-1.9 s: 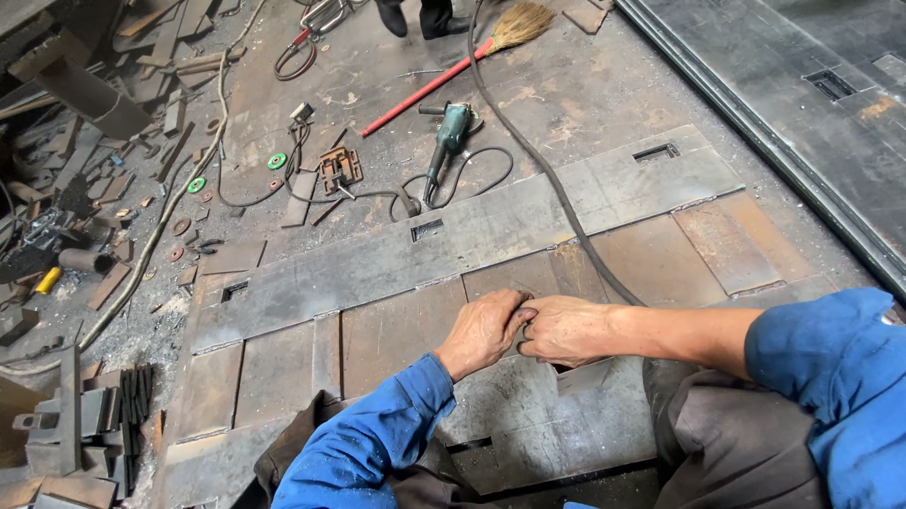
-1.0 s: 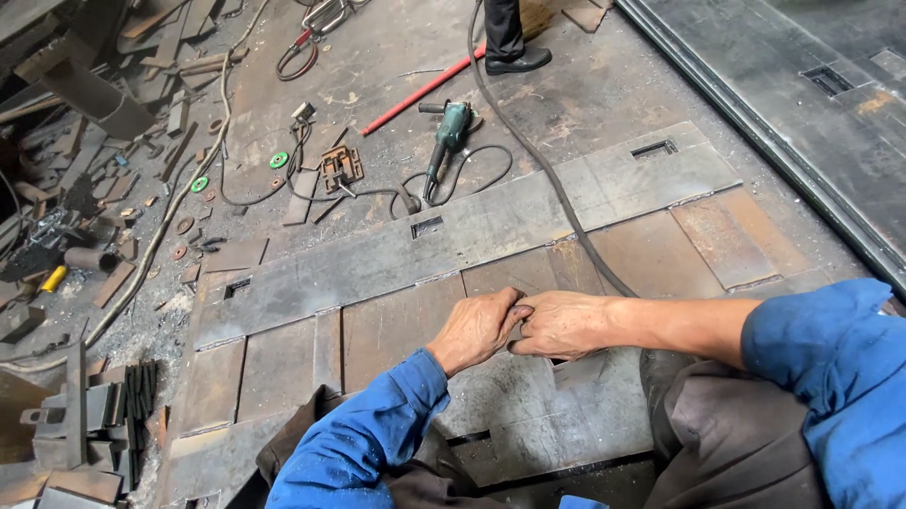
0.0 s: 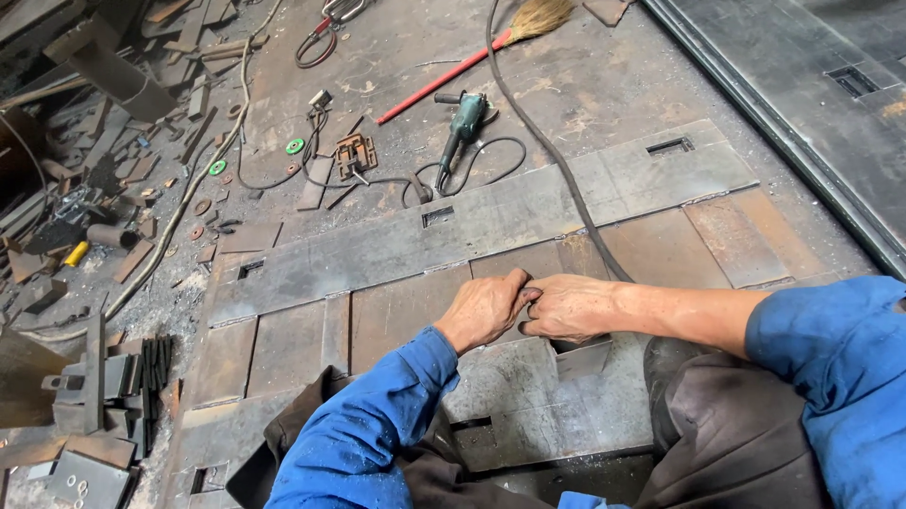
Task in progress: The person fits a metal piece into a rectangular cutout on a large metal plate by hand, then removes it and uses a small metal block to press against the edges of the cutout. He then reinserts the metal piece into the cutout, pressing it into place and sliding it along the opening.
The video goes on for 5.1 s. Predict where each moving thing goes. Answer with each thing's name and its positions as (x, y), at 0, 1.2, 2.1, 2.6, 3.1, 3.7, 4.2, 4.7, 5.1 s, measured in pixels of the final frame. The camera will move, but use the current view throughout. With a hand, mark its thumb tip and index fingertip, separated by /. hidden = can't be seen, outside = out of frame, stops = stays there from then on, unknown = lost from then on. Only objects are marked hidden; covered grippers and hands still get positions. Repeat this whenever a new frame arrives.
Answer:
left hand: (537, 294)/(520, 286) (542, 300)/(526, 294) (546, 304)/(535, 289) (546, 304)/(535, 288) (546, 304)/(535, 290) (547, 304)/(535, 289) (546, 304)/(535, 290) (545, 303)/(537, 287) (542, 301)/(540, 282)
right hand: (550, 335)/(550, 326) (557, 342)/(561, 335) (559, 345)/(564, 336) (558, 345)/(563, 336) (558, 345)/(565, 337) (559, 345)/(564, 337) (556, 345)/(562, 336) (552, 343)/(553, 334) (544, 343)/(532, 334)

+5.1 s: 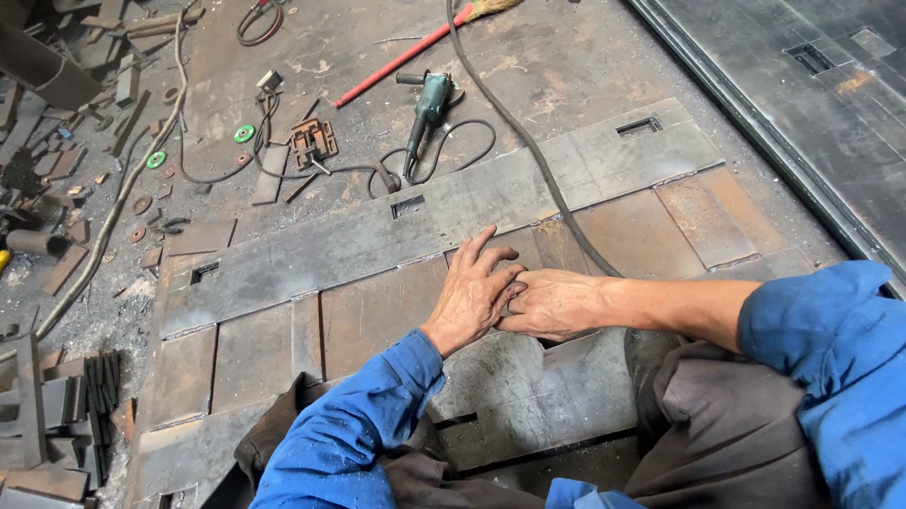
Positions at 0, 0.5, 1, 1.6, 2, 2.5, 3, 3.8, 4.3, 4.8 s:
left hand: (523, 289)/(520, 271) (510, 285)/(515, 273) (512, 292)/(511, 274) (515, 300)/(513, 288) (519, 295)/(514, 282) (520, 293)/(516, 280) (518, 292)/(513, 277) (501, 291)/(502, 281) stops
right hand: (526, 331)/(513, 323) (522, 339)/(505, 329) (522, 356)/(506, 342) (524, 356)/(508, 343) (532, 350)/(507, 339) (538, 355)/(510, 342) (530, 353)/(501, 335) (511, 356)/(500, 343) stops

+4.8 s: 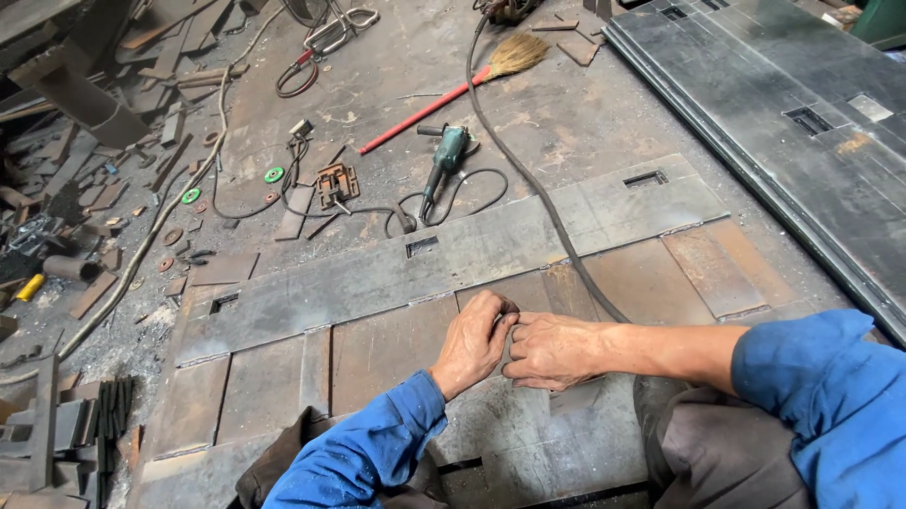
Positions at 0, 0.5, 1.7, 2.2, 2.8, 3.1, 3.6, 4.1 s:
left hand: (511, 318)/(509, 312) (511, 316)/(508, 309) (511, 316)/(514, 305) (510, 318)/(507, 308) (510, 318)/(507, 309) (510, 317)/(508, 309) (508, 313)/(507, 305) (530, 317)/(530, 299)

